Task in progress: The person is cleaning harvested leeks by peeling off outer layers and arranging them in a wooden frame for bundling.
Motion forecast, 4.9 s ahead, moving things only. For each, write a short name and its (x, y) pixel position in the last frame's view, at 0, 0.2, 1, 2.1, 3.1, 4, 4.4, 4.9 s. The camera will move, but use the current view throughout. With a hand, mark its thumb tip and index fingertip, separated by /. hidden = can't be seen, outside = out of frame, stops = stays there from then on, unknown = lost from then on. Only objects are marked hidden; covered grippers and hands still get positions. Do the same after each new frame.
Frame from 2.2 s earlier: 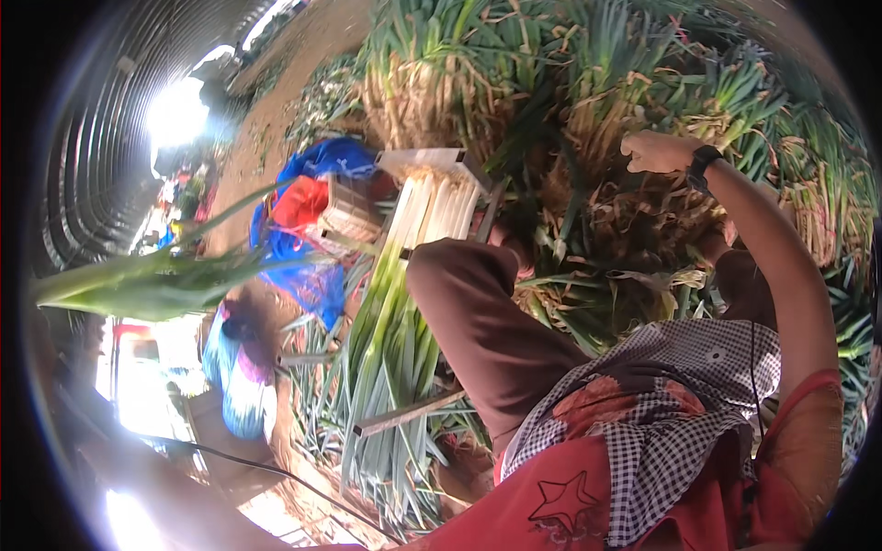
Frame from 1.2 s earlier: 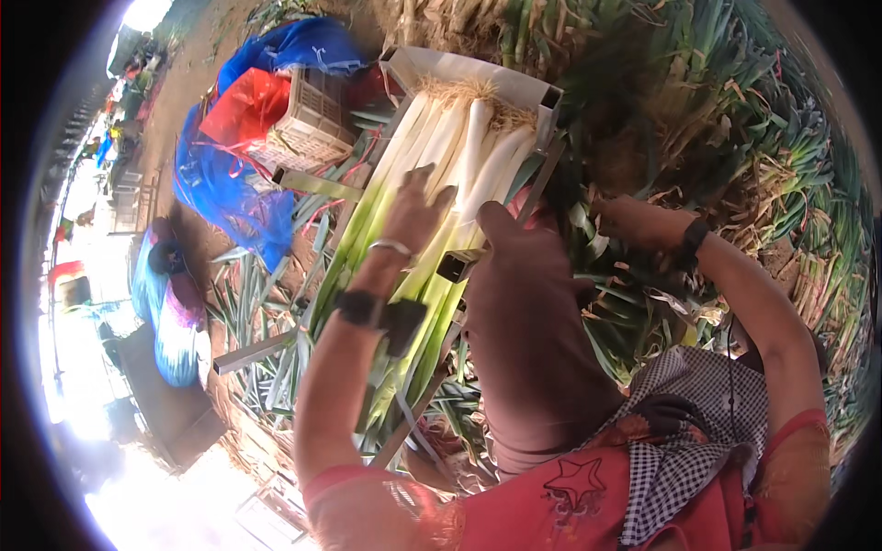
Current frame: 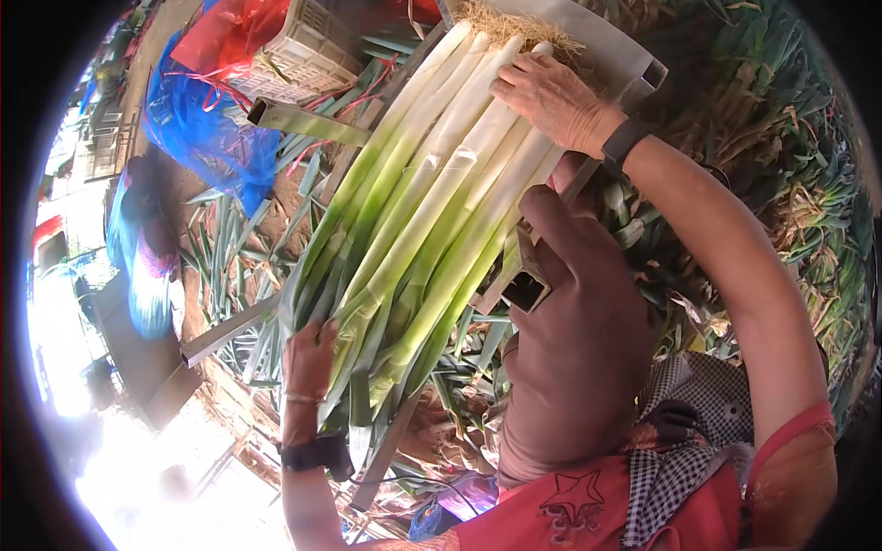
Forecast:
peeled leek: (431, 202) (424, 211) (437, 179) stops
left hand: (330, 325)/(325, 334) (285, 399)/(282, 406) (319, 240)/(328, 241) (476, 232)/(468, 207) (363, 257)/(361, 246) (351, 264)/(339, 241) (359, 244)/(353, 220) (417, 249)/(400, 221)
right hand: (525, 102)/(508, 90) (520, 102)/(502, 92) (570, 162)/(544, 132) unknown

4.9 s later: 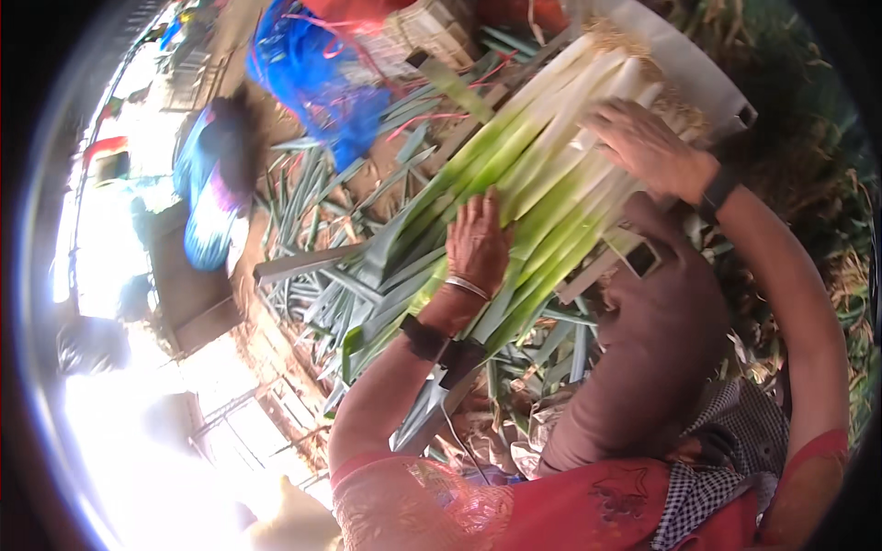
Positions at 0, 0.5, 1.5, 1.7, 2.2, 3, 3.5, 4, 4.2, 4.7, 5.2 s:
leek with green leaves: hidden hidden hidden hidden hidden (742, 106) (742, 106) (742, 106) (742, 106) (750, 90) hidden
left hand: (518, 227)/(507, 198) (350, 350)/(338, 332) (426, 261)/(417, 247) (455, 263)/(448, 244) (493, 281)/(462, 236) (831, 238)/(823, 217) (828, 373)/(842, 338) (849, 238)/(830, 193) (838, 220)/(816, 177) (833, 222)/(819, 174) (845, 230)/(844, 192)
right hand: (601, 149)/(591, 124) (569, 141)/(556, 111) (564, 138)/(553, 110) (569, 135)/(564, 106) (572, 140)/(568, 116) (650, 381)/(652, 375) (784, 235)/(777, 233) (733, 131)/(730, 122) (701, 110)/(694, 98) (752, 96)/(747, 75) unknown

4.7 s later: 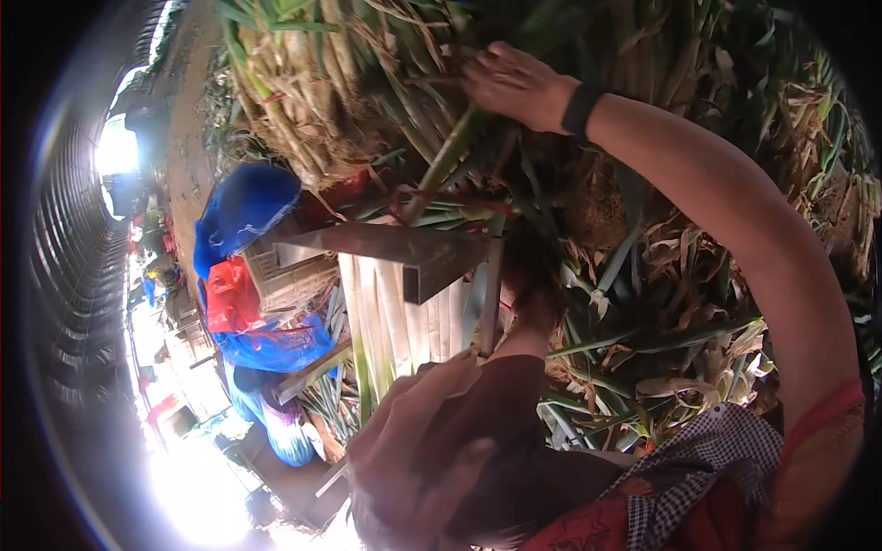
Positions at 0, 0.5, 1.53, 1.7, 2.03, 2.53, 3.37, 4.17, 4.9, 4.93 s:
leek with green leaves: (462, 135) outside (254, 479) (278, 435) (274, 422) (296, 365) (340, 366) (476, 383) (494, 422) (467, 416)
left hand: (492, 433)/(459, 355) (514, 443)/(488, 382) (361, 369)/(444, 273) (308, 360)/(384, 330) (251, 393)/(323, 352) (228, 336)/(304, 293) (217, 398)/(239, 350) (275, 303)/(280, 241) (519, 503)/(517, 503) (496, 498)/(483, 493)
right hand: (508, 89)/(480, 74) outside (579, 425)/(569, 388) (564, 446)/(568, 435) (595, 473)/(600, 463) (646, 457)/(656, 442) (691, 480)/(697, 467) (613, 514)/(615, 495) (655, 459)/(663, 447) (653, 448)/(658, 437)

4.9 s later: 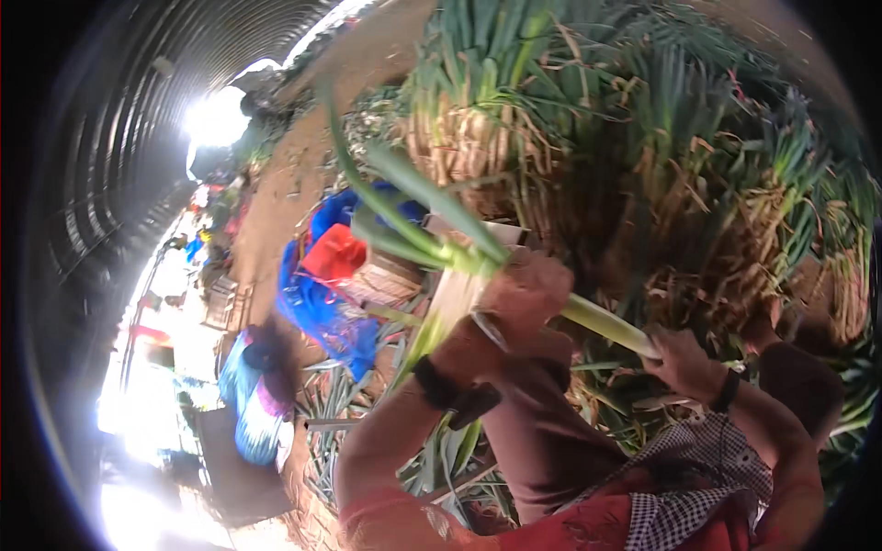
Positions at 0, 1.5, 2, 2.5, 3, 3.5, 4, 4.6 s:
leek with green leaves: (537, 289) (466, 335) (466, 335) (466, 335) (466, 335) hidden hidden hidden
curved leek with long leaves: hidden hidden (514, 202) (514, 202) (514, 202) (565, 178) (575, 127) (601, 209)
red plastic string: hidden hidden (542, 242) (543, 227) (543, 211) (544, 194) (589, 169) (683, 237)
left hand: (555, 305)/(553, 283) (438, 386)/(425, 363) (462, 365)/(436, 341) (467, 369)/(439, 340) (466, 365)/(438, 337) (461, 359)/(438, 336) (427, 317)/(427, 316) (595, 178)/(602, 176)
right hand: (645, 357)/(647, 340) (545, 327)/(539, 312) (584, 303)/(585, 307) (583, 284)/(579, 272) (591, 280)/(588, 268) (580, 221)/(579, 214) (610, 196)/(620, 183) (656, 249)/(656, 231)

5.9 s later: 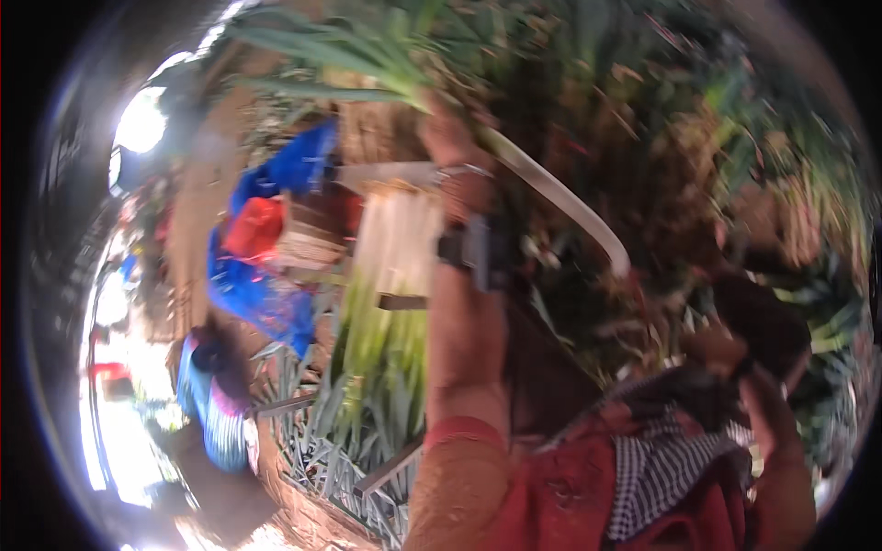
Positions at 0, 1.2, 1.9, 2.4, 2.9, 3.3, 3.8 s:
curved leek with long leaves: (482, 135) (297, 241) (414, 310) (406, 302) stops
red plastic string: hidden (505, 115) (410, 184) stops
left hand: (425, 100)/(454, 109) (185, 315)/(188, 261) (400, 371)/(417, 362) (414, 369)/(380, 347) (390, 428)/(351, 419) (363, 476)/(356, 474) (282, 438)/(280, 424)
right hand: (696, 355)/(693, 348) (487, 160)/(459, 144) (436, 212)/(428, 211) (447, 241)/(433, 220) (586, 112)/(580, 90) (650, 282)/(639, 273) (676, 337)/(661, 328)

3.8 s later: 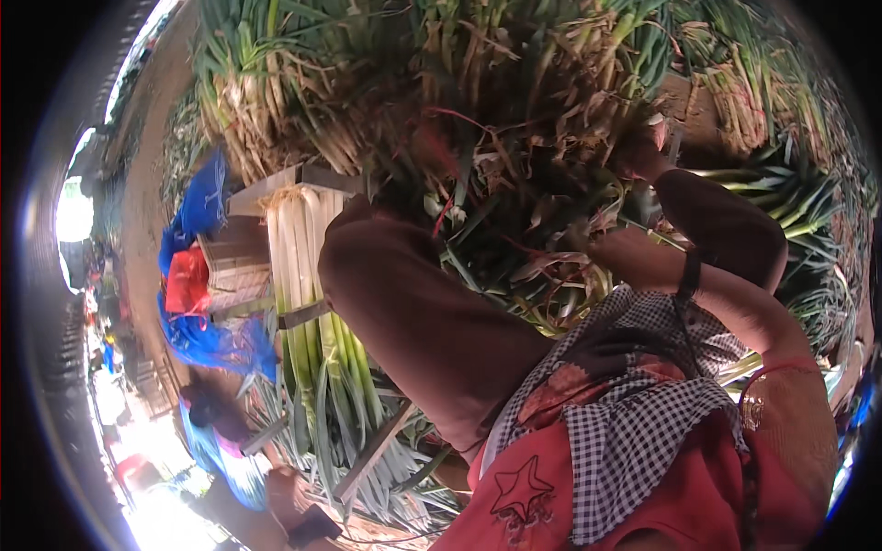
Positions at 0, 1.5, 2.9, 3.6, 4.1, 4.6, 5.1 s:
red plastic string: (448, 186) (455, 262) (543, 126) (364, 147) (548, 156) (564, 169) (594, 164)
left hand: (269, 464)/(264, 451) (476, 299)/(482, 289) (550, 180)/(559, 169) (311, 127)/(331, 135) (608, 270)/(601, 240) (611, 260)/(618, 256) (605, 259)/(602, 261)
right hand: (607, 265)/(586, 259) (442, 227)/(439, 225) (563, 86)/(565, 97) (606, 223)/(605, 227) (632, 168)/(599, 177) (629, 164)/(597, 161) (621, 188)/(637, 131)

